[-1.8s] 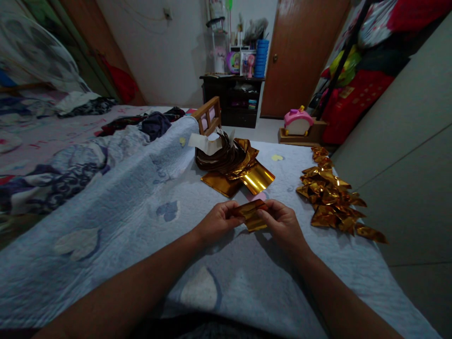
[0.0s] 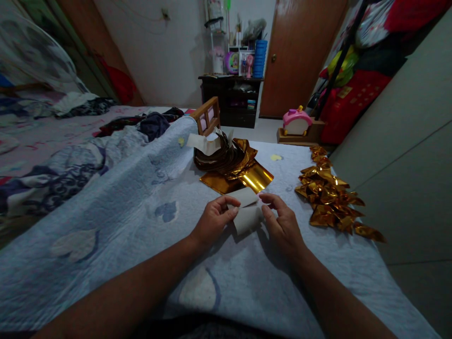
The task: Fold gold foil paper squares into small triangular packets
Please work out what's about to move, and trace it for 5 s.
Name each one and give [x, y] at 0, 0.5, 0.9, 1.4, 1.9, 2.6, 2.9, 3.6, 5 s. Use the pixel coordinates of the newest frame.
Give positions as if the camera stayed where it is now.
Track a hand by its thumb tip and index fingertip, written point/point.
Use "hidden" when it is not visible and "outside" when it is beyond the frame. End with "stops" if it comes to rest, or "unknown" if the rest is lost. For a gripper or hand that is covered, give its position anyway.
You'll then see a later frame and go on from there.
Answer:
left hand: [243, 210]/[239, 206] [241, 211]/[241, 208] [241, 211]/[240, 207] [242, 211]/[241, 209] [244, 217]/[245, 213] [248, 218]/[246, 215] [246, 215]/[243, 214] [248, 216]/[242, 216] [247, 215]/[248, 211]
right hand: [264, 206]/[258, 199] [260, 213]/[252, 209] [255, 230]/[245, 215] [252, 231]/[247, 224] [253, 216]/[253, 220] [252, 214]/[260, 203] [254, 211]/[254, 201] [255, 212]/[256, 214] [257, 209]/[258, 209]

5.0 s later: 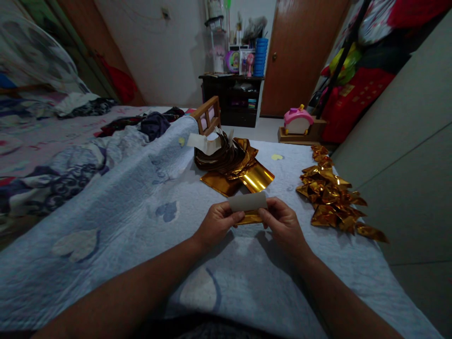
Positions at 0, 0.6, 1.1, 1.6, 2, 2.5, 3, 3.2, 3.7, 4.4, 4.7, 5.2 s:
left hand: [248, 215]/[248, 211] [250, 217]/[251, 210] [242, 212]/[242, 215] [239, 217]/[243, 218] [242, 220]/[246, 221] [240, 218]/[243, 217] [241, 215]/[241, 215] [242, 215]/[241, 214] [240, 213]/[241, 214] [240, 209]/[236, 212] [241, 212]/[238, 215] [237, 217]/[241, 202]
right hand: [258, 209]/[258, 209] [257, 207]/[255, 208] [255, 210]/[252, 204] [254, 214]/[253, 215] [252, 213]/[251, 215] [252, 213]/[250, 212] [254, 213]/[250, 210] [253, 213]/[250, 211] [254, 214]/[250, 210] [255, 211]/[251, 208] [258, 214]/[255, 213] [260, 217]/[261, 204]

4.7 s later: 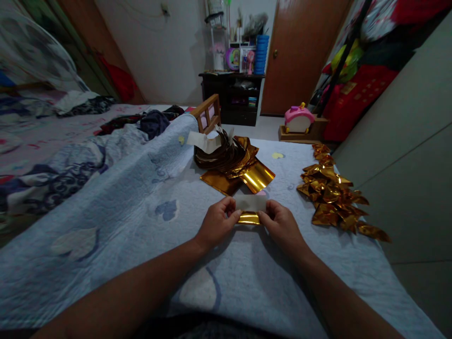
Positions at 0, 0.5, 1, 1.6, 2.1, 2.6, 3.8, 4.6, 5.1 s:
gold foil paper square with white backing: [250, 210] [249, 214] [251, 215] [247, 216] [246, 217] [249, 218] [247, 219] [250, 221] [250, 221]
left hand: [241, 211]/[238, 214] [238, 216]/[241, 201] [243, 220]/[248, 225] [242, 221]/[244, 217] [239, 220]/[243, 217] [238, 219]/[243, 218] [247, 226]/[243, 226] [242, 226]/[239, 224] [244, 236]/[241, 223]
right hand: [259, 212]/[255, 212] [261, 216]/[261, 203] [261, 216]/[259, 218] [255, 217]/[250, 223] [240, 221]/[249, 219] [253, 222]/[259, 212] [250, 219]/[250, 222] [260, 223]/[260, 209] [266, 229]/[259, 220]

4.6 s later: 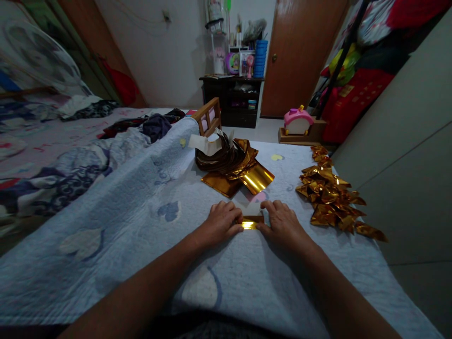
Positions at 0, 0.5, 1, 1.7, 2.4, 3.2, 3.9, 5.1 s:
left hand: [242, 227]/[239, 224] [244, 236]/[242, 224] [243, 221]/[246, 221] [236, 217]/[245, 214] [249, 229]/[251, 228] [246, 222]/[246, 225] [247, 222]/[243, 225] [246, 220]/[242, 221]
right hand: [260, 224]/[260, 210] [266, 230]/[259, 220] [260, 218]/[254, 219] [254, 222]/[251, 226] [253, 227]/[249, 229] [254, 222]/[255, 227] stops

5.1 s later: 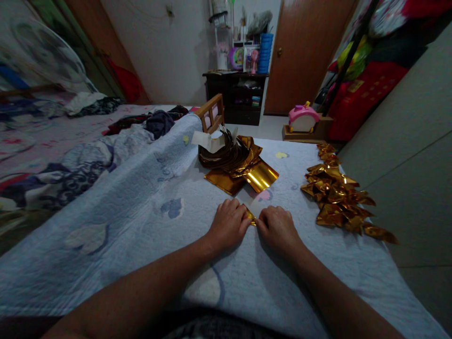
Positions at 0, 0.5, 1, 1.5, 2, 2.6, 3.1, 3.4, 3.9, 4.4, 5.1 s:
gold foil paper square with white backing: [253, 217] [252, 217] [251, 217] [252, 216] [253, 214] [254, 209] [254, 207] [258, 204] [255, 226] [252, 227] [251, 228]
left hand: [250, 218]/[245, 220] [249, 218]/[246, 218] [248, 219]/[245, 219] [247, 219]/[247, 217] [246, 220]/[246, 208] [249, 222]/[255, 194] [253, 215]/[243, 186] [251, 211]/[244, 190] [250, 214]/[251, 205] [249, 215]/[250, 212] [250, 218]/[254, 216]
right hand: [258, 218]/[260, 224] [258, 218]/[258, 220] [254, 217]/[254, 221] [256, 218]/[258, 210] [266, 217]/[265, 208] [256, 222]/[254, 195] [251, 220]/[249, 210] [254, 213]/[257, 198] [263, 207]/[261, 205] [260, 215]/[255, 216] [258, 215]/[257, 216]

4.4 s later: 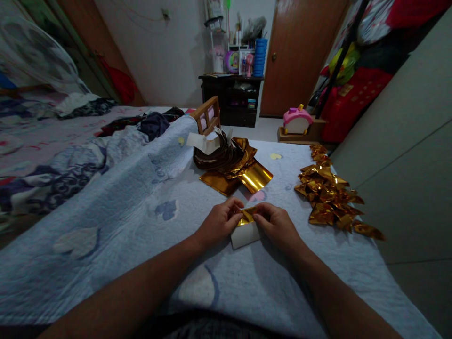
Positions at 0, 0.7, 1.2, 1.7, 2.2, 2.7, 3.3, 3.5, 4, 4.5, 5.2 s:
left hand: [243, 216]/[244, 212] [245, 218]/[248, 217] [244, 219]/[247, 218] [246, 218]/[247, 220] [246, 218]/[246, 220] [246, 219]/[245, 221] [249, 224]/[248, 225] [248, 225]/[248, 225] [247, 225]/[246, 225] [247, 226]/[246, 225] [245, 220]/[248, 217]
right hand: [254, 215]/[250, 216] [253, 216]/[251, 216] [252, 218]/[248, 222] [248, 220]/[246, 224] [247, 222]/[246, 226] [246, 223]/[245, 228] [254, 227]/[247, 231] [262, 225]/[249, 228] [261, 227]/[252, 229] [266, 231]/[255, 233] [252, 219]/[255, 221]

